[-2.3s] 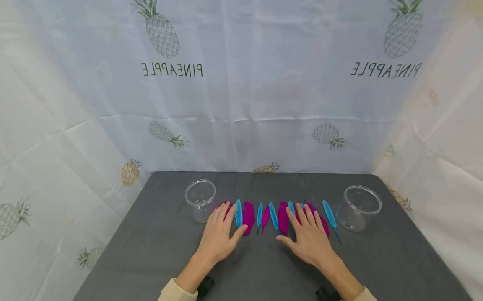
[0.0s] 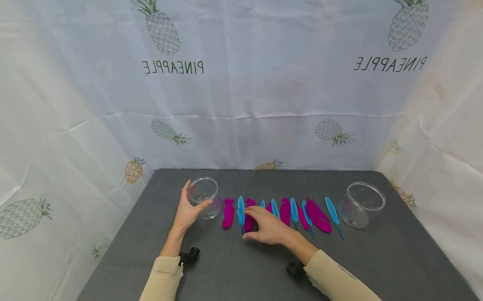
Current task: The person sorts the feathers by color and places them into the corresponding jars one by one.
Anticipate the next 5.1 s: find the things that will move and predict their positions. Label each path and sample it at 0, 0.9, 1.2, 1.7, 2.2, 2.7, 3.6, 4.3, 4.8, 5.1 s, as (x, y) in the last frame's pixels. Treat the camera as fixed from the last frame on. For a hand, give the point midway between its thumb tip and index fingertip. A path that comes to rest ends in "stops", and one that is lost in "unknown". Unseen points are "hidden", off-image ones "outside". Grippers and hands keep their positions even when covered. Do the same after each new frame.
blue feather: (241, 212) (240, 214) (239, 211) (238, 209) (238, 208) (232, 191) (211, 184) (209, 193) (205, 202) (205, 202)
right hand: (243, 227) (239, 231) (236, 228) (235, 215) (236, 201) (233, 181) (213, 173) (204, 182) (209, 177) (216, 178)

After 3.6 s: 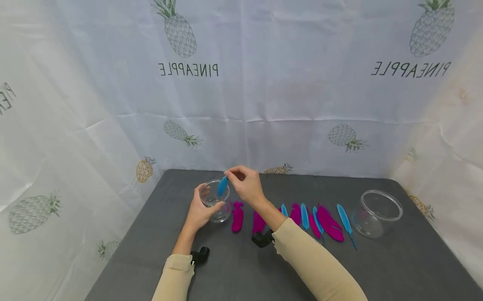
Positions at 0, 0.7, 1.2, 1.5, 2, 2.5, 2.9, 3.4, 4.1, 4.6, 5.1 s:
blue feather: (222, 186) (219, 195) (215, 204) stops
right hand: (225, 175) (215, 185) (220, 179) (229, 181) (247, 194) (257, 215) (265, 223) (270, 228) (269, 230) (266, 225) (266, 211)

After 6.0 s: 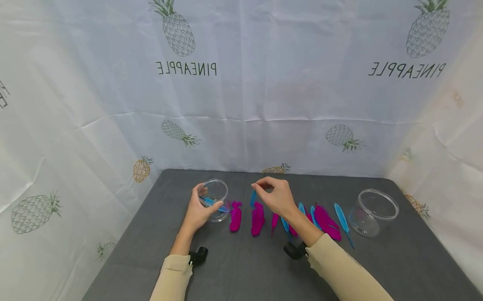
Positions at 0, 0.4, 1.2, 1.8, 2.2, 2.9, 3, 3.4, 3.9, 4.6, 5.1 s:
small blue feather: (254, 198) (244, 186) (225, 183) (219, 198) (220, 203) (221, 210) stops
right hand: (253, 188) (245, 178) (223, 174) (212, 187) (211, 188) (223, 186) (226, 188) (240, 193) (255, 205) (276, 220) (285, 235)

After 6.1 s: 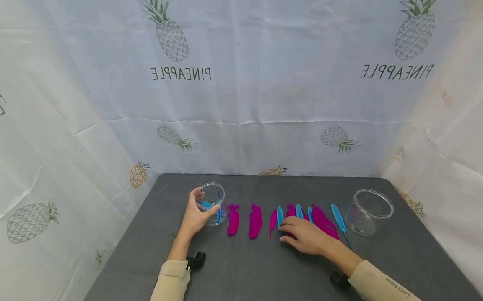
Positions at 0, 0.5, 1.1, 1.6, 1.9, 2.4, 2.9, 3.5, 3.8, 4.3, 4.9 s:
blue feather: (280, 217) (278, 213) (273, 208) (268, 198) (260, 193) (245, 182) (229, 177) (215, 187) (216, 196) (217, 207) (221, 213)
right hand: (280, 239) (279, 225) (277, 201) (274, 187) (265, 179) (249, 168) (232, 164) (214, 175) (210, 183) (210, 189) (220, 189)

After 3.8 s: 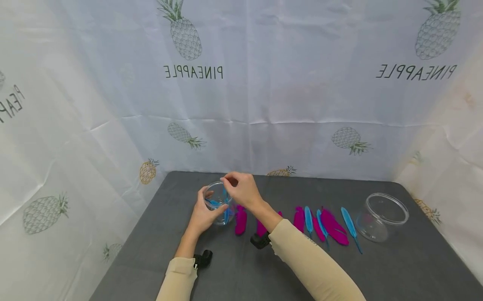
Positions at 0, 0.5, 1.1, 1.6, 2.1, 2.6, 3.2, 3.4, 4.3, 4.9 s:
blue feather: (226, 195) (226, 206) (230, 212) stops
right hand: (220, 182) (219, 188) (230, 189) (245, 203) (267, 217) (289, 226) (307, 232) (310, 235) (308, 233) (305, 220)

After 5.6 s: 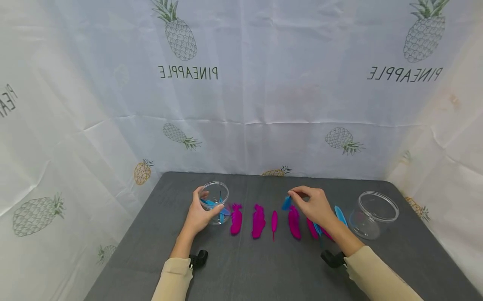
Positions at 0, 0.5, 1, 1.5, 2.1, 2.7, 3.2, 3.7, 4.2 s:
blue feather: (287, 202) (272, 192) (255, 182) (238, 179) (223, 190) (220, 206) (223, 213) stops
right hand: (290, 196) (275, 182) (257, 172) (238, 170) (219, 181) (213, 193) (213, 192) (225, 192) (246, 201)

